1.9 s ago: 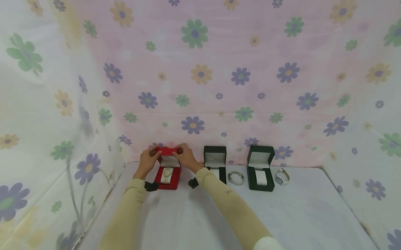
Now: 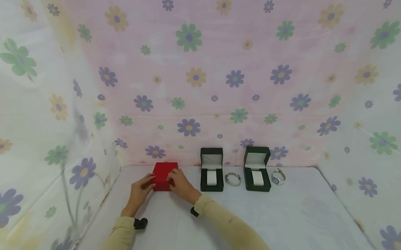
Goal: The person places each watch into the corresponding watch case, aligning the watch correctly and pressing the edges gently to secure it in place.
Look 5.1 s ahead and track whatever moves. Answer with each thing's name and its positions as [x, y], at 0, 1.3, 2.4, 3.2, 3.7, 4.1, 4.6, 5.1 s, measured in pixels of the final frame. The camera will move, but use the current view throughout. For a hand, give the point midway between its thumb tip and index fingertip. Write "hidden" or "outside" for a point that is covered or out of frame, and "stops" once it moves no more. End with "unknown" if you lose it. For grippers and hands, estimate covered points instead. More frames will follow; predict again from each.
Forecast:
left hand: [151, 179] [155, 187] [201, 185] [206, 178] stops
right hand: [163, 183] [174, 209] [222, 173] [224, 172] [223, 175] stops

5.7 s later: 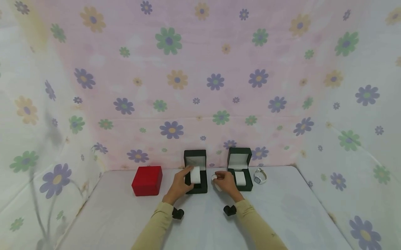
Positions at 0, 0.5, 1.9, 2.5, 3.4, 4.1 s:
round watch with cream strap: [214, 178] [214, 180] [214, 182] [212, 183] [211, 187] [209, 185]
white watch cushion: [195, 175] [194, 176] [202, 194] [204, 195] [204, 191] [202, 189]
left hand: [190, 175] [189, 176] [196, 194] [198, 195] [197, 191] [196, 190]
right hand: [210, 177] [209, 178] [209, 180] [208, 179] [205, 189] [206, 190]

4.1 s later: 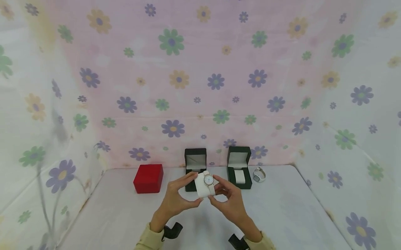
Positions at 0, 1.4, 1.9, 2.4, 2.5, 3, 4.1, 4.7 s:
round watch with cream strap: [209, 181] [210, 197] [208, 198] [210, 198] [209, 197] stops
white watch cushion: [203, 185] [204, 203] [204, 205] [206, 205] [206, 204] [206, 204] stops
left hand: [196, 186] [198, 201] stops
right hand: [207, 186] [208, 201] [205, 203] [208, 202] [208, 202] [206, 202] [204, 200] [202, 203]

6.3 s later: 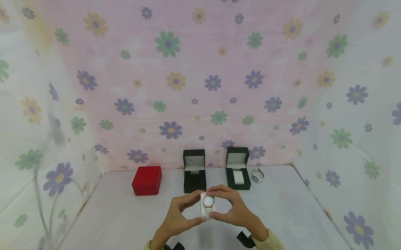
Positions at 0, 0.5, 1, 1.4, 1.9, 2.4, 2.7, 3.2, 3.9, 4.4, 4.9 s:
round watch with cream strap: [208, 202] [204, 204] [204, 209] [203, 208] [205, 212] [201, 208] [198, 195] [193, 177] stops
white watch cushion: [208, 206] [204, 207] [204, 212] [203, 212] [205, 214] [201, 210] [198, 196] [193, 179] stops
left hand: [200, 202] [197, 204] [198, 208] [196, 208] [198, 212] [195, 207] [191, 195] [186, 179] stops
right hand: [203, 204] [205, 205] [205, 210] [204, 210] [205, 212] [201, 207] [197, 194] [192, 179] stops

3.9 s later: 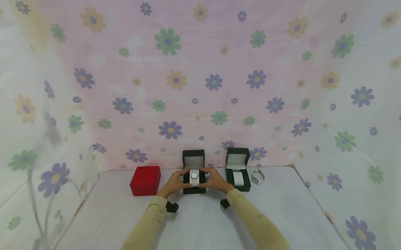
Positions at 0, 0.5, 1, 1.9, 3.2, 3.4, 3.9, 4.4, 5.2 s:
left hand: [188, 177] [188, 177] [187, 178] [187, 177] [182, 150] [182, 151] [183, 155] [182, 161] [183, 182]
right hand: [193, 178] [193, 178] [192, 179] [193, 178] [198, 151] [197, 151] [196, 156] [196, 162] [195, 183]

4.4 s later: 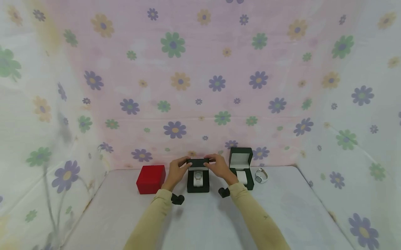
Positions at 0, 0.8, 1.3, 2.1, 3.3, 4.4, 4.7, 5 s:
left hand: [187, 160] [188, 181] [188, 182] [190, 182] [220, 190] [238, 175] stops
right hand: [200, 161] [199, 182] [199, 183] [205, 187] [256, 180] stops

